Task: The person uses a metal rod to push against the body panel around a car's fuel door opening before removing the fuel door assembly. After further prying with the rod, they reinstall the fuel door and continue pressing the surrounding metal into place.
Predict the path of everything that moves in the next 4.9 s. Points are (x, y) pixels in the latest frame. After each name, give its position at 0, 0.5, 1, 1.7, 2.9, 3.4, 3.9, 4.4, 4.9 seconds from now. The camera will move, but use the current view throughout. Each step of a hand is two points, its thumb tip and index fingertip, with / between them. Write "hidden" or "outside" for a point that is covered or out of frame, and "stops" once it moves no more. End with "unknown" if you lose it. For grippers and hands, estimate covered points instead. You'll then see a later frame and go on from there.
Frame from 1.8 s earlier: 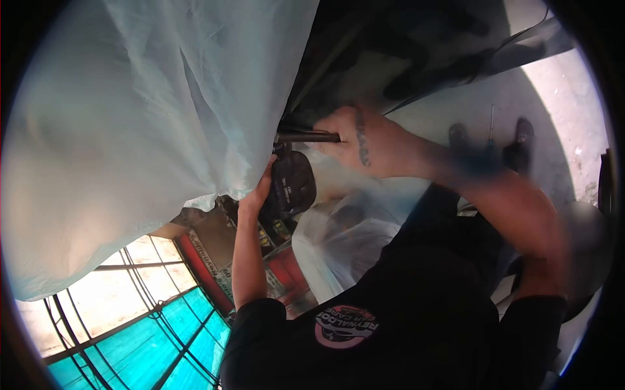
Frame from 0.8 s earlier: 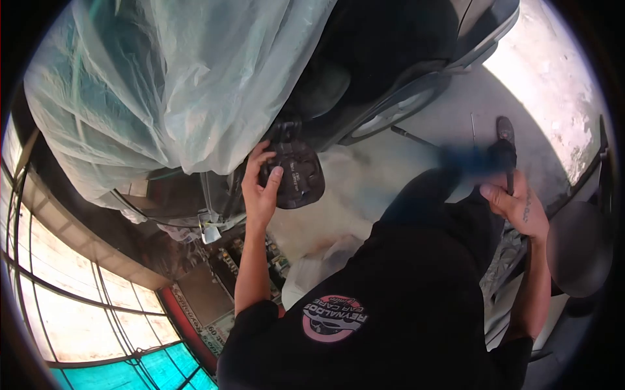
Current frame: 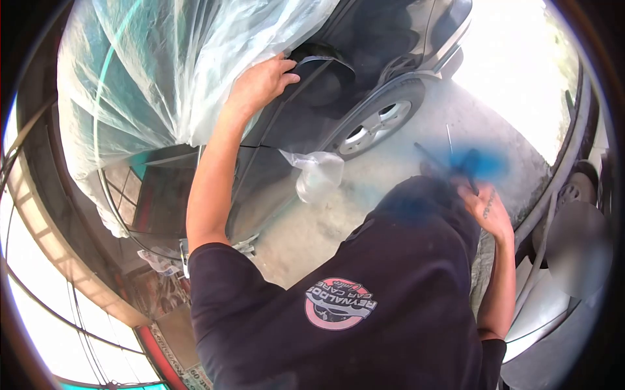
metal T-handle socket wrench: (450, 170) (457, 166) (406, 200) (386, 219) (348, 205) (312, 170) (310, 158) (314, 157) (312, 153)
black fuel door: (320, 80) (319, 81) (316, 66) (317, 61) (325, 69) (328, 74) stops
left hand: (296, 78)/(294, 64) (307, 75)/(319, 48) (294, 61)/(309, 52) (287, 75)/(307, 61) (246, 111)/(253, 97) (214, 130)/(212, 120) (208, 147)/(209, 138) (207, 148)/(210, 138) (209, 144)/(210, 132)
right hand: (463, 189)/(456, 183) (465, 182)/(465, 167) (403, 215)/(408, 202) (382, 228)/(386, 227) (356, 198)/(360, 183) (300, 134)/(290, 98) (289, 130)/(286, 93) (288, 129)/(286, 93) (290, 125)/(285, 89)

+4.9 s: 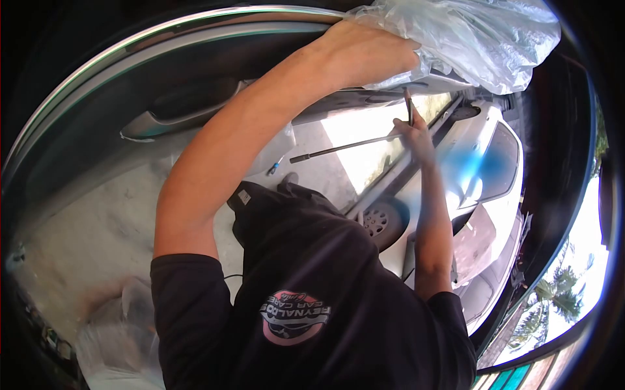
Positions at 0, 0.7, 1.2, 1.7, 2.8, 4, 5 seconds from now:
metal T-handle socket wrench: (357, 144) (360, 144) (367, 144) (369, 138) (365, 143) (337, 148) (331, 149)
right hand: (396, 121)/(406, 93) (399, 121)/(408, 93) (406, 124)/(408, 108) (405, 119)/(411, 100) (404, 122)/(414, 94) (359, 130)/(362, 109) (365, 134)/(370, 107)

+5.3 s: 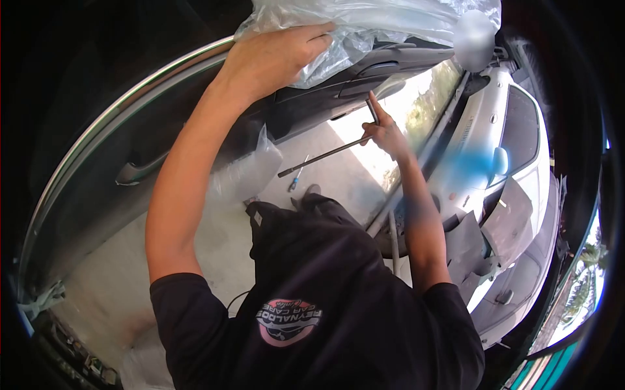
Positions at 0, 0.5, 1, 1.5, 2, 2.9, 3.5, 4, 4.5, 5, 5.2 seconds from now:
metal T-handle socket wrench: (334, 152) (362, 143) (387, 139) (386, 131) (388, 130) (373, 133) (366, 131) (366, 131) (369, 129) (376, 131) (378, 132)
left hand: (299, 50)/(322, 42) (320, 51)/(346, 44) (393, 76)/(402, 64) (404, 77)/(409, 69) (407, 72)/(409, 69) (366, 81)/(369, 70) (356, 83)/(348, 75) (364, 78)/(349, 70) (393, 86)/(406, 72) (401, 82)/(409, 70) (404, 71)/(405, 65)
right hand: (366, 126)/(371, 95) (389, 115)/(391, 87) (401, 112)/(397, 83) (395, 111)/(393, 80) (397, 110)/(393, 80) (397, 110)/(395, 80) (395, 111)/(390, 81) (395, 110)/(389, 81) (396, 110)/(390, 81) (398, 113)/(392, 84) (400, 113)/(395, 83)

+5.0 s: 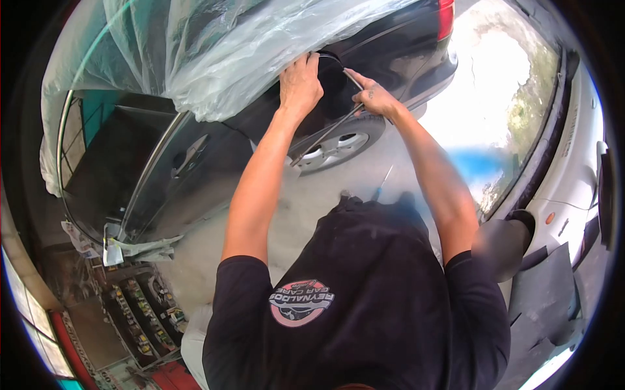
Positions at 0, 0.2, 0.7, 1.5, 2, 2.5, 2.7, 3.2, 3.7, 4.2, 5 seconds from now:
metal T-handle socket wrench: (334, 127) (333, 128) (332, 128) (342, 136) (353, 183) (365, 174) (393, 153) (388, 77) (353, 82) (349, 85) (369, 66)
black fuel door: (326, 80) (320, 80) (317, 81) (315, 84) (311, 122) (295, 132) (294, 131) (293, 122) (287, 117) stops
left hand: (311, 71)/(316, 54) (302, 61)/(313, 51) (295, 62)/(309, 53) (260, 58)/(253, 45) (311, 86)/(311, 81) (287, 110)/(288, 112) (280, 113)/(286, 104) (278, 105)/(280, 96) (324, 78)/(331, 80) (315, 80)/(324, 82) (359, 50)/(350, 47)
right hand: (357, 100)/(347, 71) (357, 100)/(346, 70) (357, 99)/(346, 70) (364, 112)/(353, 79) (369, 156)/(346, 118) (376, 150)/(378, 155) (422, 126)/(421, 140) (397, 74)/(403, 90) (369, 73)/(372, 87) (364, 75)/(360, 86) (361, 64)/(351, 69)

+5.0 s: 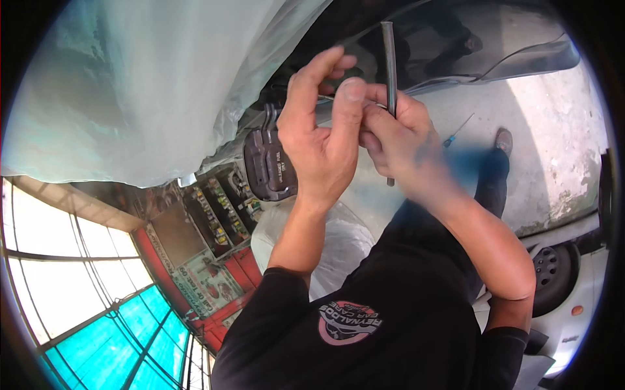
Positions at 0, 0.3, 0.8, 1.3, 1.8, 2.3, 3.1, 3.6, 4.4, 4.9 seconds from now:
metal T-handle socket wrench: (389, 100) (393, 67) (393, 96) (347, 97) (345, 94) (353, 96) (353, 107) (355, 100) (342, 94) (354, 107)
black fuel door: (270, 164) (270, 164) (270, 164) (270, 164) (284, 161) stops
left hand: (352, 77)/(336, 58) (404, 49)/(408, 43) (393, 29)/(407, 53) (318, 118)/(313, 98) (275, 124)/(268, 118) (273, 122)/(267, 123) (273, 122)/(261, 128) stops
right hand: (364, 104)/(346, 109) (377, 103)/(369, 67) (375, 106)/(364, 91) (362, 102)/(355, 95) (372, 105)/(361, 95) (392, 118)/(373, 102) (397, 130)/(377, 107) (387, 114)/(376, 101) (386, 115)/(366, 99) (400, 132)/(375, 111)

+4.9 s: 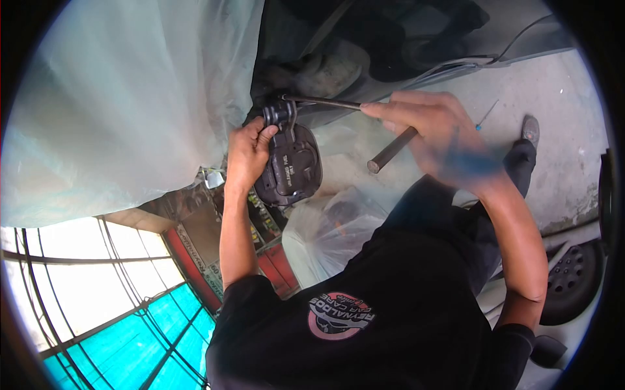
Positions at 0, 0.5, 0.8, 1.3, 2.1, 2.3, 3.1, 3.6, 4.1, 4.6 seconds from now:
metal T-handle socket wrench: (350, 105) (340, 106) (342, 111) (344, 101) (346, 102) (350, 107) (404, 139) (349, 199) (304, 184) (306, 180)
right hand: (406, 130)/(374, 107) (397, 131)/(367, 112) (397, 135)/(368, 117) (385, 116)/(374, 103) (401, 128)/(373, 114) (407, 132)/(377, 112) (465, 173)/(461, 153) (336, 153)/(325, 136) (293, 126)/(295, 126) (299, 128)/(295, 125)

